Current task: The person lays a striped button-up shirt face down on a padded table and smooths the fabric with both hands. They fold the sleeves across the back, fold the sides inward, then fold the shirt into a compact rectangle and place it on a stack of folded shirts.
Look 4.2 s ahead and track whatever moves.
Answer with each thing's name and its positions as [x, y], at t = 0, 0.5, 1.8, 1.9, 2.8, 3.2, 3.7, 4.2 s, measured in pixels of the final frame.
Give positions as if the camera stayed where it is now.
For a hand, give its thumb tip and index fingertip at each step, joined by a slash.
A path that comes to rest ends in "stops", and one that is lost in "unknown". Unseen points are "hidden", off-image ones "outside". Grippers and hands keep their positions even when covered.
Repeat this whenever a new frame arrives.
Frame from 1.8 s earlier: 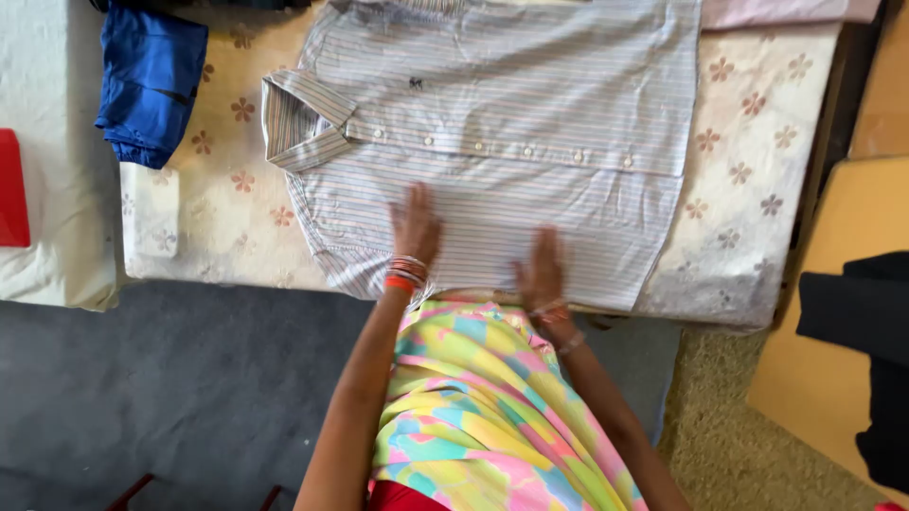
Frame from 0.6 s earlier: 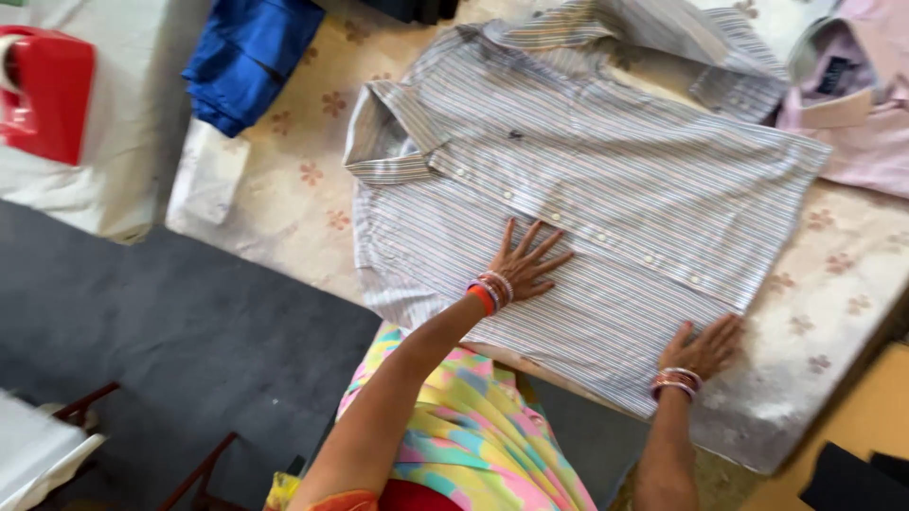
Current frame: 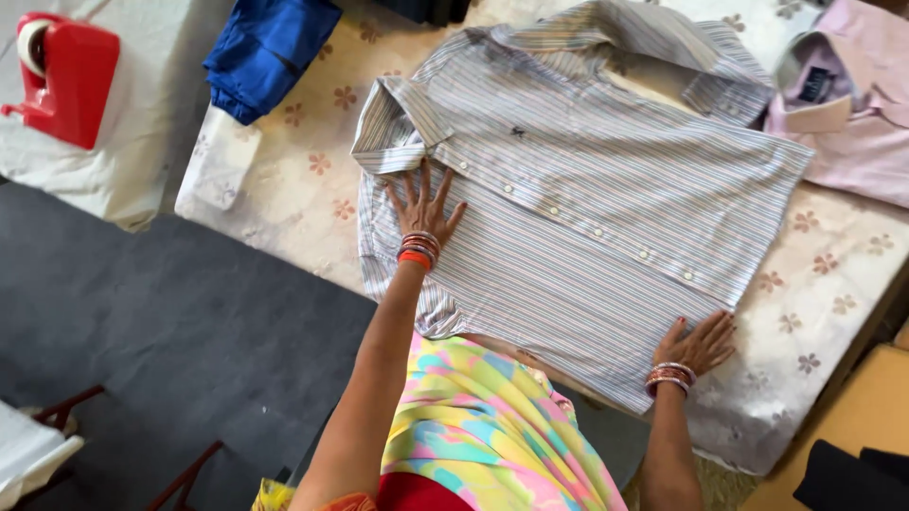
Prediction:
left hand: [465, 202]/[450, 168] [475, 254]/[477, 223] [470, 54]/[471, 12] [469, 47]/[479, 6] [562, 143]/[556, 102] [548, 95]/[528, 68] [587, 167]/[578, 120] [614, 217]/[633, 188]
right hand: [685, 315]/[731, 309] [494, 285]/[505, 253] [607, 180]/[635, 151] [608, 177]/[637, 149] [563, 185]/[585, 157] [756, 225]/[801, 217] [679, 150]/[701, 125] [675, 128]/[682, 128]

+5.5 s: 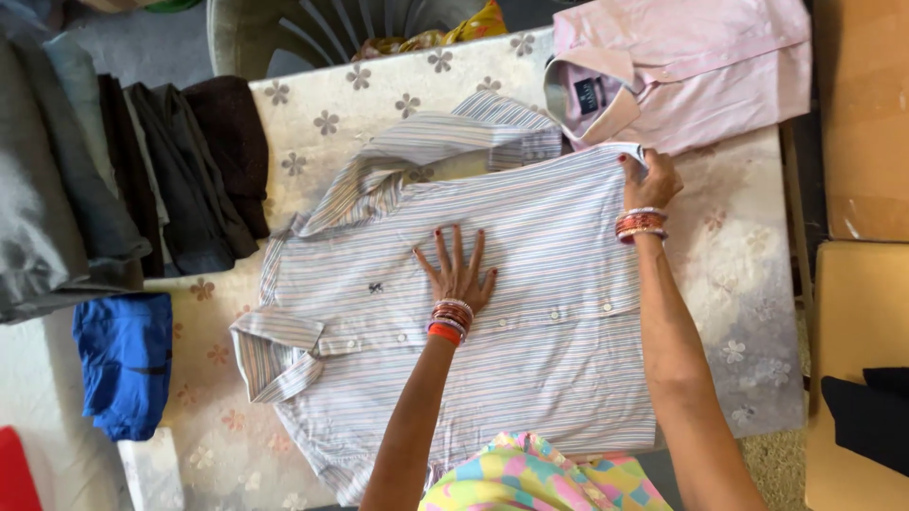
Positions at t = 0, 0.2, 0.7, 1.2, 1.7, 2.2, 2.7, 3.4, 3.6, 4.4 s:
striped button-up shirt: [454, 315] [462, 317] [464, 321] [468, 317] [474, 321] [467, 325] [466, 326] [470, 300] stops
left hand: [494, 270]/[478, 231] [505, 272]/[484, 229] [405, 191]/[408, 185] [403, 184]/[404, 176] [296, 253]/[274, 249] [277, 256]/[264, 263] [275, 258]/[267, 256] [414, 249]/[391, 223] [378, 231]/[354, 215] [461, 261]/[444, 229]
right hand: [618, 150]/[638, 158] [633, 157]/[646, 153] [540, 246]/[555, 208] [543, 244]/[556, 207] [546, 253]/[559, 215] [545, 253]/[557, 215] [545, 253]/[556, 216] [497, 256]/[503, 214] [640, 206]/[676, 173] [512, 242]/[509, 212]

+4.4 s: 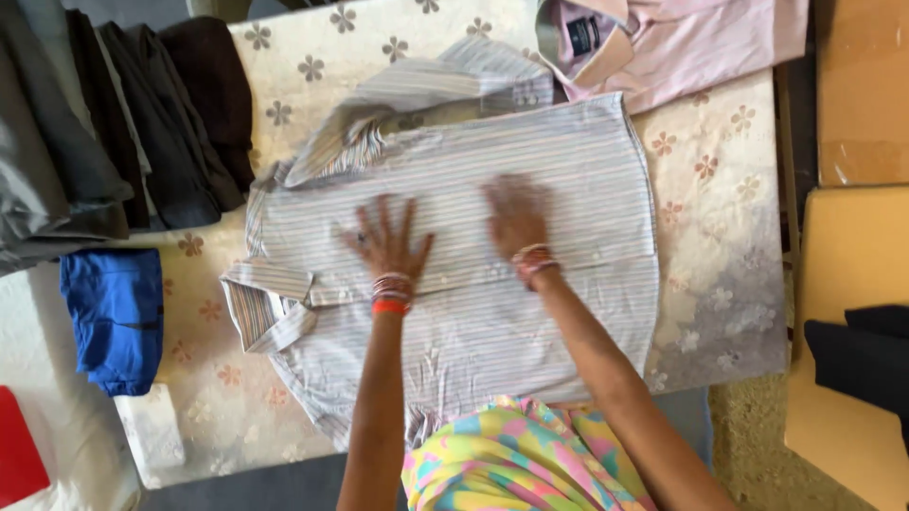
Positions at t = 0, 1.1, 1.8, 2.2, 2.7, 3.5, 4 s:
striped button-up shirt: [452, 273] [452, 273] [452, 273] [452, 273] [452, 273] [442, 306] [471, 302]
left hand: [432, 238]/[413, 203] [380, 342]/[360, 313] [384, 369]/[348, 350] [305, 411]/[271, 397] [283, 393]/[258, 386] [292, 341]/[210, 353] [318, 345]/[220, 343]
right hand: [486, 217]/[485, 184] [563, 294]/[588, 259] [463, 346]/[478, 310] [572, 366]/[605, 337] [609, 332]/[641, 309] [611, 272]/[645, 252] [632, 278]/[669, 267]

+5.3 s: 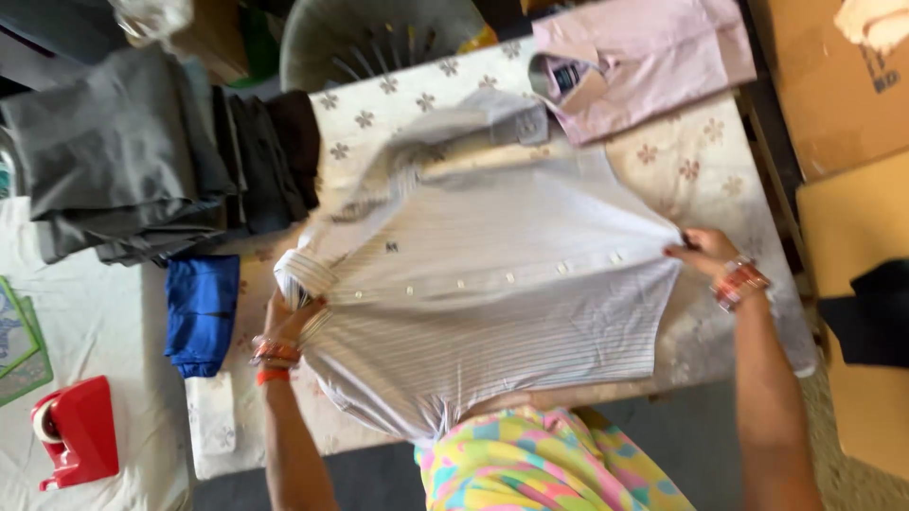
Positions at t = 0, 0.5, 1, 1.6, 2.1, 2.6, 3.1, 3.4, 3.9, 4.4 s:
striped button-up shirt: [476, 284] [426, 113] outside [447, 170] [452, 205] [456, 210] [445, 197] [445, 197] [443, 195] [421, 166]
left hand: [324, 297]/[308, 274] [17, 195]/outside [82, 122]/[51, 88] [297, 268]/[297, 253] [320, 290]/[325, 285] [322, 304]/[329, 297] [375, 152]/[370, 130] [392, 113]/[350, 82] [329, 97]/[330, 99] [305, 256]/[307, 243]
right hand: [665, 249]/[673, 245] [820, 37]/[827, 28] unknown

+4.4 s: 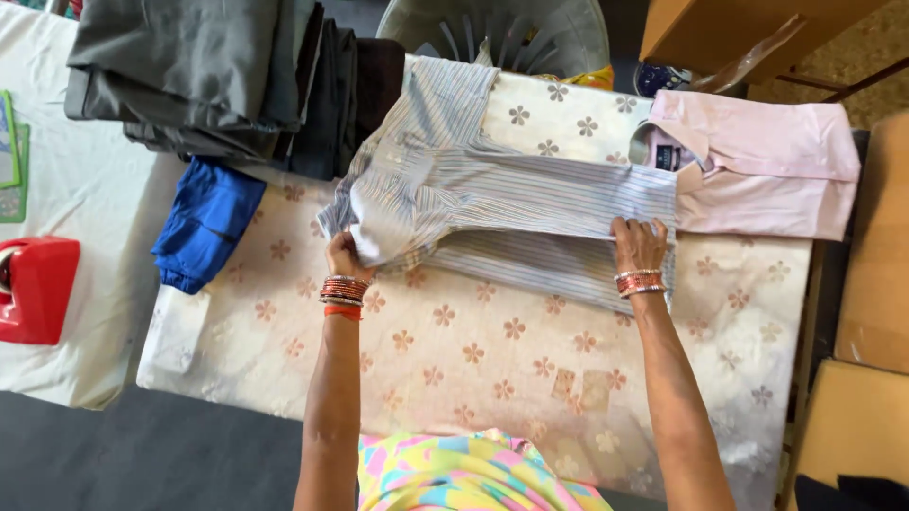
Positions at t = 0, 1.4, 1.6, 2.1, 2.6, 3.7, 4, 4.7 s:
striped button-up shirt: [497, 199] [517, 287] [511, 286] [506, 293] [504, 296] [486, 299] [480, 298] [487, 295]
left hand: [349, 230]/[358, 219] [436, 434]/[442, 429] [386, 345]/[380, 338] [396, 330]/[412, 336] [399, 331]/[415, 333] [312, 372]/[291, 368] [275, 303]/[262, 300] [280, 255]/[280, 257]
right hand: [621, 228]/[616, 230] [585, 448]/[578, 436] [589, 449]/[574, 434] [584, 455]/[568, 437] [583, 454]/[568, 437] [581, 446]/[569, 432] [579, 442]/[565, 428] [572, 444]/[569, 431]

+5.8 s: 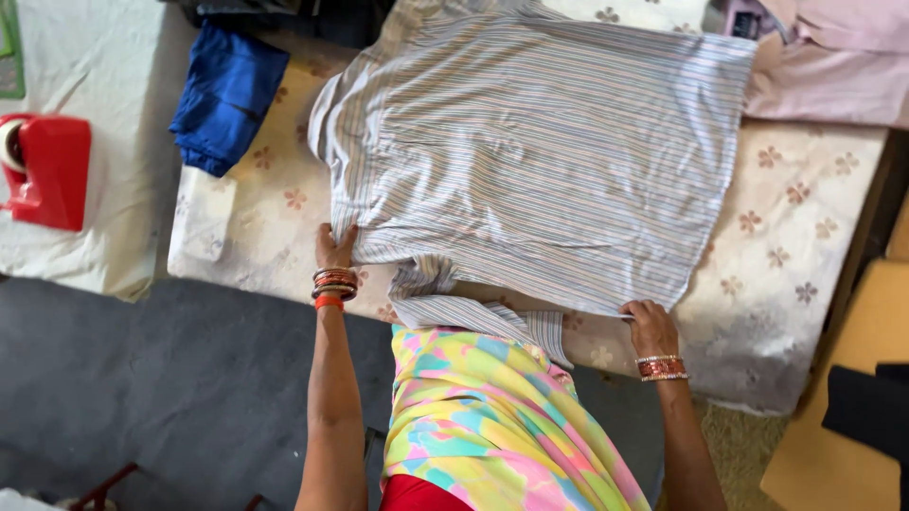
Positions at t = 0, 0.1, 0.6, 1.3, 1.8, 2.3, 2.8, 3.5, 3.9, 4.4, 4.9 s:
striped button-up shirt: [528, 159] [523, 161] [533, 162] [531, 165] [536, 168] [534, 167] [538, 162] [544, 158] [552, 157] stops
left hand: [352, 225]/[338, 231] [354, 230]/[336, 228] [369, 235]/[360, 207] [433, 266]/[434, 267] [467, 249]/[463, 206] [466, 278]/[467, 268] [465, 279]/[467, 271] [461, 286]/[460, 282] [477, 226]/[477, 201] [491, 255]/[465, 194] [456, 241]/[410, 195]
right hand: [627, 316]/[623, 310] [629, 317]/[626, 313] [633, 333]/[620, 327] [631, 283]/[663, 263] [533, 312]/[529, 283] [528, 302]/[532, 289] [533, 307]/[539, 304] [534, 302]/[538, 300] [492, 265]/[498, 245] [644, 294]/[685, 282] [550, 252]/[578, 222]

